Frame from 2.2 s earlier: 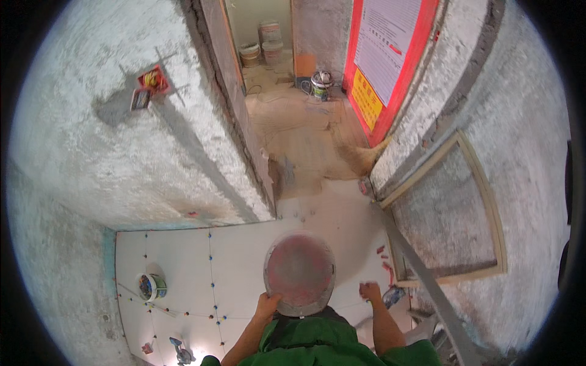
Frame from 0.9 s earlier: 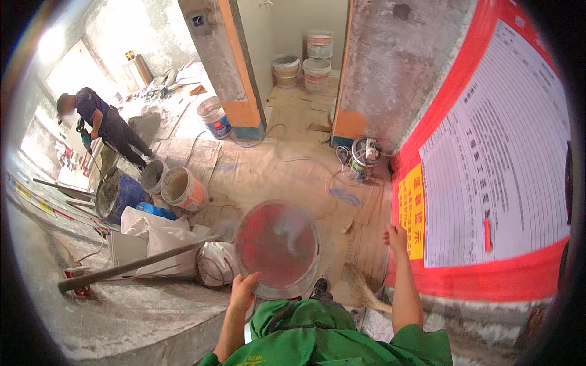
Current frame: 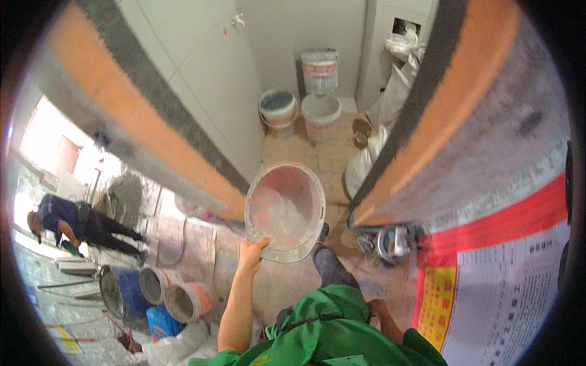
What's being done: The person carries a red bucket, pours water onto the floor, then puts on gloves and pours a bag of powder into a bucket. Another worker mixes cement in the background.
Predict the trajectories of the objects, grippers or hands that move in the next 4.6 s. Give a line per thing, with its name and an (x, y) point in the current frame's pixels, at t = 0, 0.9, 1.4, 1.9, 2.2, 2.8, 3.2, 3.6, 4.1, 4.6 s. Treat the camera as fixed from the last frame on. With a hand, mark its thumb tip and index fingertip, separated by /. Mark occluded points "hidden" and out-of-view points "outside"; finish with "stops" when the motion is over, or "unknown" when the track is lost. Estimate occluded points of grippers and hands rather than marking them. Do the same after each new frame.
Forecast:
red hard hat water scoop: (285, 210) (270, 103) (276, 116) (276, 122) (272, 117) (275, 97) (300, 107) (332, 167) (329, 281) outside
left hand: (267, 240)/(265, 230) (267, 107)/(261, 99) (269, 119)/(262, 113) (266, 125)/(263, 128) (263, 122)/(260, 125) (262, 105)/(263, 106) (279, 107)/(282, 107) (323, 141)/(324, 140) (337, 254)/(343, 258) outside
right hand: (366, 306)/(366, 310) (359, 238)/(357, 243) (348, 219)/(344, 224) (354, 218)/(351, 226) (349, 200)/(347, 205) (313, 212)/(311, 215) (290, 251)/(288, 249) (275, 261)/(274, 259) (245, 265)/(245, 262) (245, 326)/(246, 322)

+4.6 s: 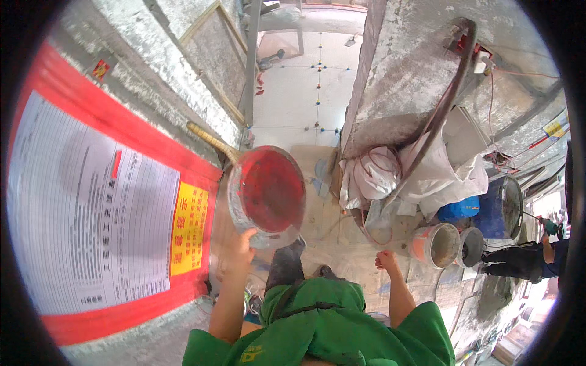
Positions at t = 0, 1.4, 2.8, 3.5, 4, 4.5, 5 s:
red hard hat water scoop: (267, 195) (261, 29) outside (427, 13) (441, 23) (447, 25) (450, 25)
left hand: (256, 236)/(248, 227) (255, 35)/(253, 38) outside (420, 10)/(420, 11) (433, 19)/(433, 21) (443, 23)/(442, 24) (447, 24)/(445, 25)
right hand: (378, 254)/(377, 257) (360, 81)/(359, 88) (403, 42)/(402, 42) (433, 11)/(432, 12) (443, 26)/(442, 28) (451, 23)/(450, 25) (455, 13)/(454, 15)

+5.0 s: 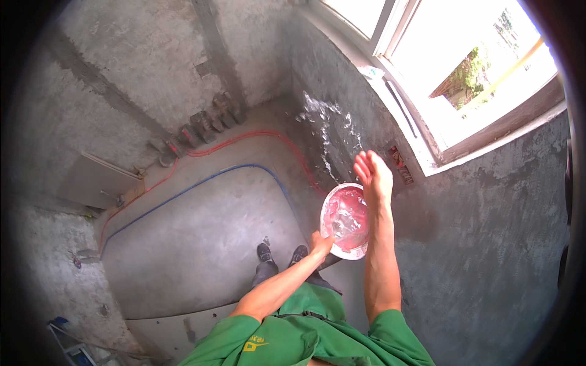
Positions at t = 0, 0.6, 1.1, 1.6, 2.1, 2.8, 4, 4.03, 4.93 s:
red hard hat water scoop: (349, 221) (352, 213) (359, 214) (363, 221) (369, 238) (372, 238) (276, 168) (274, 167) (214, 136)
left hand: (333, 238)/(329, 234) (338, 231)/(332, 228) (340, 232)/(337, 229) (346, 238)/(342, 233) (352, 251)/(349, 244) (352, 252)/(349, 244) (272, 191)/(270, 193) (270, 189)/(268, 191) (216, 156)/(215, 157)
right hand: (373, 159)/(368, 156) (382, 152)/(373, 147) (370, 186)/(365, 185) (373, 211)/(371, 214) (391, 220)/(387, 220) (393, 226)/(390, 225) (259, 127)/(257, 130) (261, 132)/(260, 135) (221, 131)/(222, 135)

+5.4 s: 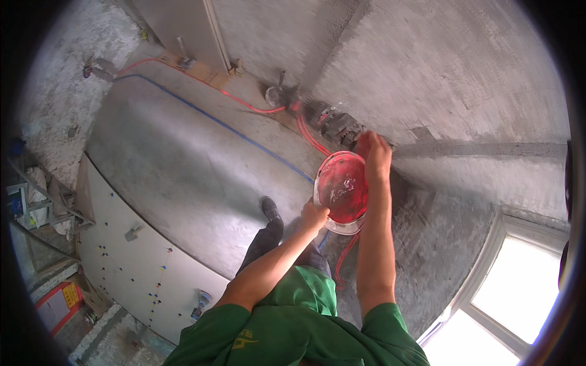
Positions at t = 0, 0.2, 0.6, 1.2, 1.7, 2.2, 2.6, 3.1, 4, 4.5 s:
red hard hat water scoop: (343, 191) (338, 182) (323, 164) (328, 148) (317, 142) (300, 135) (282, 127) (264, 116) (259, 105) (234, 104)
left hand: (325, 210)/(321, 201) (319, 202)/(315, 190) (308, 186)/(302, 184) (313, 174)/(309, 167) (304, 166)/(298, 164) (286, 159)/(283, 155) (263, 147)/(262, 143) (246, 137)/(246, 132) (248, 129)/(246, 130) (231, 126)/(230, 127)
right hand: (370, 139)/(362, 137) (350, 164)/(346, 165) (343, 122)/(336, 124) (331, 148)/(328, 152) (327, 65)/(320, 71) (313, 128)/(308, 131) (324, 77)/(318, 83) (280, 88)/(274, 90) (265, 71)/(263, 77) (207, 60)/(205, 63)

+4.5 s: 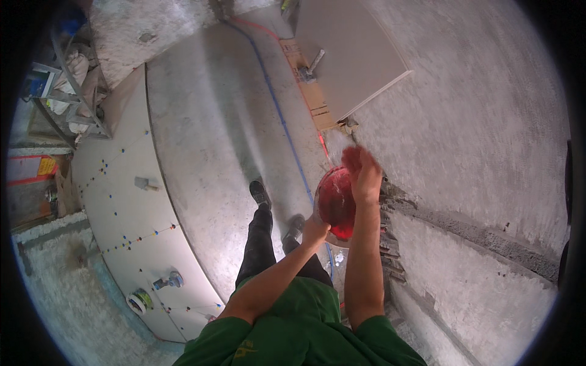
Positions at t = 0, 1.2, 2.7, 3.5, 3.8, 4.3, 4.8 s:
red hard hat water scoop: (342, 205) (285, 76) outside (263, 3) outside outside outside
left hand: (328, 226)/(324, 219) (262, 92)/(262, 90) (246, 5)/(246, 10) (245, 9)/(244, 12) (245, 6)/(244, 10) (236, 0)/(235, 4) (238, 0)/(236, 6)
right hand: (360, 158)/(353, 153) (295, 75)/(295, 80) outside outside outside outside outside

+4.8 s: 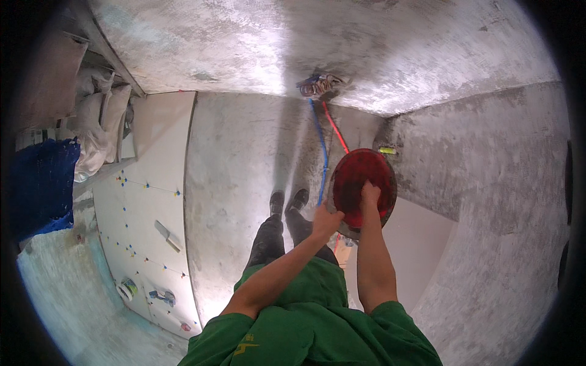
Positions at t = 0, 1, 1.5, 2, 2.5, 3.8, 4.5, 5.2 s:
red hard hat water scoop: (363, 192) (348, 175) (326, 169) (316, 173) (303, 185) (274, 253) (249, 288) (228, 320)
left hand: (340, 212)/(334, 204) (331, 204)/(323, 192) (315, 198)/(307, 187) (311, 200)/(303, 190) (296, 217)/(287, 204) (285, 274)/(276, 265) (268, 302)/(263, 295) (245, 327)/(240, 320)
right hand: (368, 177)/(365, 177) (330, 135)/(325, 142) (318, 112)/(313, 119) (268, 111)/(269, 120) (305, 153)/(309, 155) (163, 224)/(168, 208) (190, 321)/(197, 317) (204, 334)/(211, 333)

